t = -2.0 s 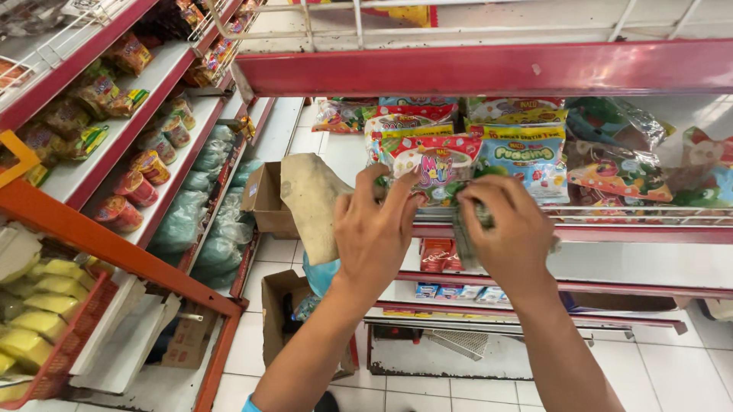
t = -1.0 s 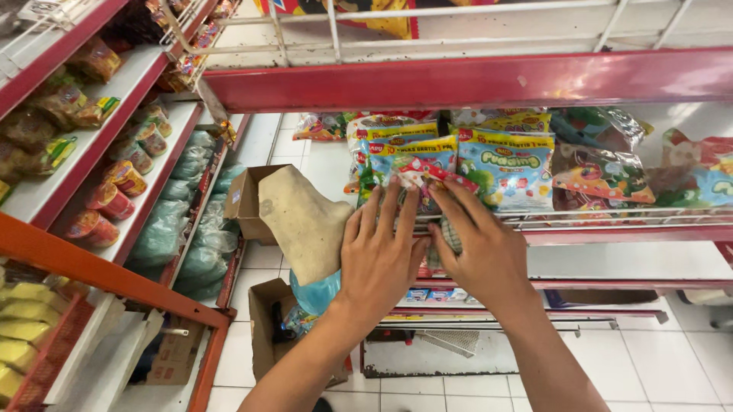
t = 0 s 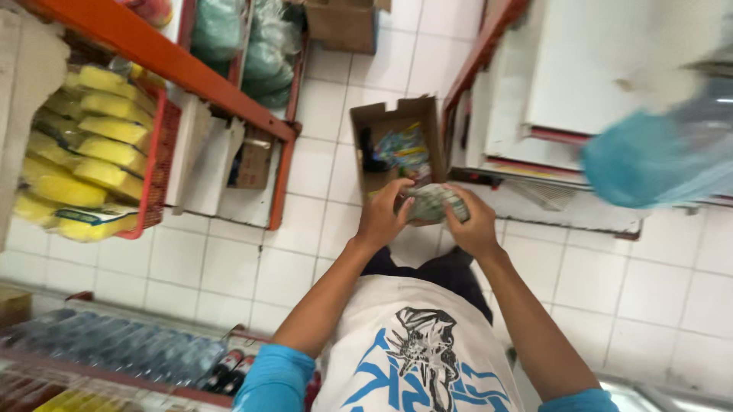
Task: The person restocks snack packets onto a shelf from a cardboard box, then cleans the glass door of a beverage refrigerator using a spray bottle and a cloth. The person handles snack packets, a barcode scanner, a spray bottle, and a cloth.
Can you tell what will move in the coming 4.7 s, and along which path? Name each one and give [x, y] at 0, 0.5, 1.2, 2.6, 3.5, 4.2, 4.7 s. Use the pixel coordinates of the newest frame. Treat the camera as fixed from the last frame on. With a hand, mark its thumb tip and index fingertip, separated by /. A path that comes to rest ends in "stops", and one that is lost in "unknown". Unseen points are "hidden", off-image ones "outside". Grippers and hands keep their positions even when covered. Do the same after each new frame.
green checked cloth: [433, 204] [415, 212] [432, 171] [421, 163] [429, 152] [405, 127] [402, 156]
bunch of light blue snack packets: [402, 150] [402, 150] [395, 146] [367, 169] [372, 196] [363, 186] [365, 181]
left hand: [413, 201]/[412, 183] [377, 191]/[378, 173] [383, 172]/[382, 163] [364, 168]/[368, 158] [356, 196]/[358, 161] [359, 169]/[360, 167] [345, 165]/[357, 166]
right hand: [444, 203]/[446, 185] [408, 185]/[420, 174] [404, 159]/[404, 148] [441, 157]/[446, 141] [411, 156]/[420, 138] [376, 175]/[388, 141] [419, 164]/[416, 148]

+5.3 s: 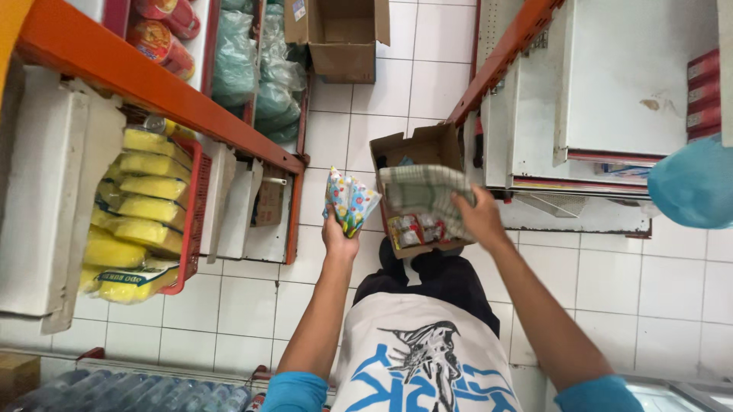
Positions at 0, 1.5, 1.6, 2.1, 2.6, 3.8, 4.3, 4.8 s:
green checked cloth: [426, 193] [466, 170] stops
bunch of light blue snack packets: [349, 201] [376, 187] [375, 187] [376, 187] [390, 189] [464, 218] [482, 237] [448, 221]
black barcode scanner: hidden [385, 167] [385, 167] [413, 191] [465, 215] [519, 271] [561, 235] [505, 290]
left hand: [328, 206]/[337, 200] [356, 193]/[364, 188] [357, 191]/[364, 187] [358, 192]/[369, 185] [371, 191]/[378, 195] [450, 213]/[456, 210] [463, 234]/[467, 237] [422, 225]/[437, 225]
right hand: [453, 196]/[455, 185] [406, 204]/[402, 181] [405, 195]/[400, 178] [417, 202]/[421, 185] [503, 185]/[460, 198] [500, 274]/[528, 243] [530, 249]/[536, 236] [501, 319]/[504, 303]

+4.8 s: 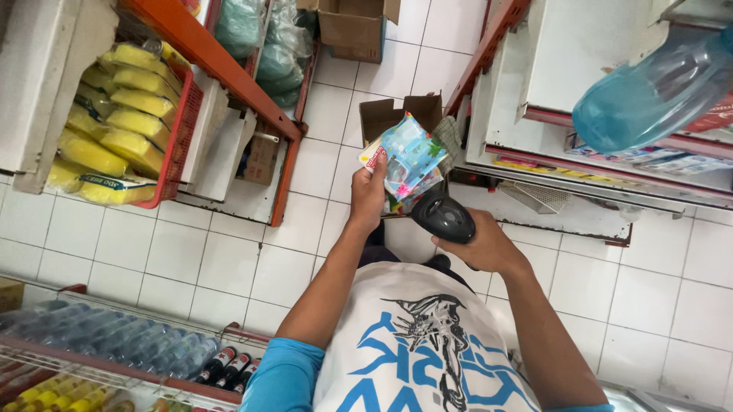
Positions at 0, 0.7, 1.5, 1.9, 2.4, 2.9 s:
bunch of light blue snack packets: [405, 158] [406, 157] [395, 169] [399, 146] [391, 154] [392, 138]
black barcode scanner: [443, 217] [443, 218] [458, 169] [395, 198] [458, 154] [441, 175]
left hand: [380, 157]/[396, 163] [385, 157]/[400, 166] [357, 167]/[371, 162] [362, 163]/[393, 160] [386, 163]/[388, 163] [380, 153]/[396, 151]
right hand: [436, 243]/[442, 232] [435, 244]/[442, 227] [434, 187]/[443, 169] [397, 204]/[406, 170] [434, 168]/[448, 155] [428, 195]/[435, 187]

